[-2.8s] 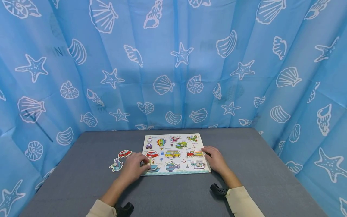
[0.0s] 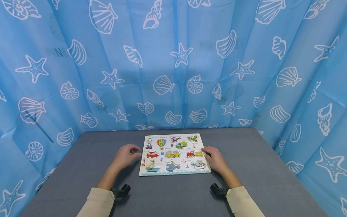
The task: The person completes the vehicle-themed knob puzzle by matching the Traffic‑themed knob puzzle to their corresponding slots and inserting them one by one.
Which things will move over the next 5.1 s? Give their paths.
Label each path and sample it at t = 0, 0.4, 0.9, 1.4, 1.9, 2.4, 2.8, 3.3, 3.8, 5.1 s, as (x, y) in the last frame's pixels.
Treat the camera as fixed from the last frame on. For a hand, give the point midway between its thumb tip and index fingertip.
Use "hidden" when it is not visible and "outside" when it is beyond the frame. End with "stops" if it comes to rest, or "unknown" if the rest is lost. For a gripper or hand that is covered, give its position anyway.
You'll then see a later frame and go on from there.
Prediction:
red car puzzle piece: (126, 153) (126, 153) (126, 153) (126, 154) (127, 153) (132, 152) (140, 152) (146, 154) (151, 153) (152, 155)
left hand: (143, 153) (138, 151) (130, 153) (128, 154) (129, 153) (134, 151) (143, 151) (150, 154) (154, 154) (157, 155)

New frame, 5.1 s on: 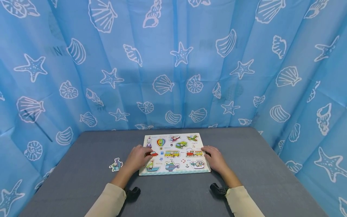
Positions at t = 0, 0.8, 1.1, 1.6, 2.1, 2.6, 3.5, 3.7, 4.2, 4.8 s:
left hand: (157, 154) (154, 155) (149, 155) (140, 159) (125, 163) (119, 166) (119, 165) (119, 165) (121, 165) (123, 166)

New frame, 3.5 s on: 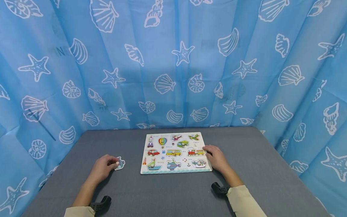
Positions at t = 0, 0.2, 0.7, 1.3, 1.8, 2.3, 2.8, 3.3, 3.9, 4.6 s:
blue submarine puzzle piece: (119, 163) (119, 163) (120, 164) (121, 164) (124, 163) (133, 159) (144, 156) (159, 159) (170, 163) (173, 165)
left hand: (121, 164) (121, 164) (123, 164) (125, 165) (127, 164) (136, 160) (148, 157) (163, 159) (172, 162) (177, 164)

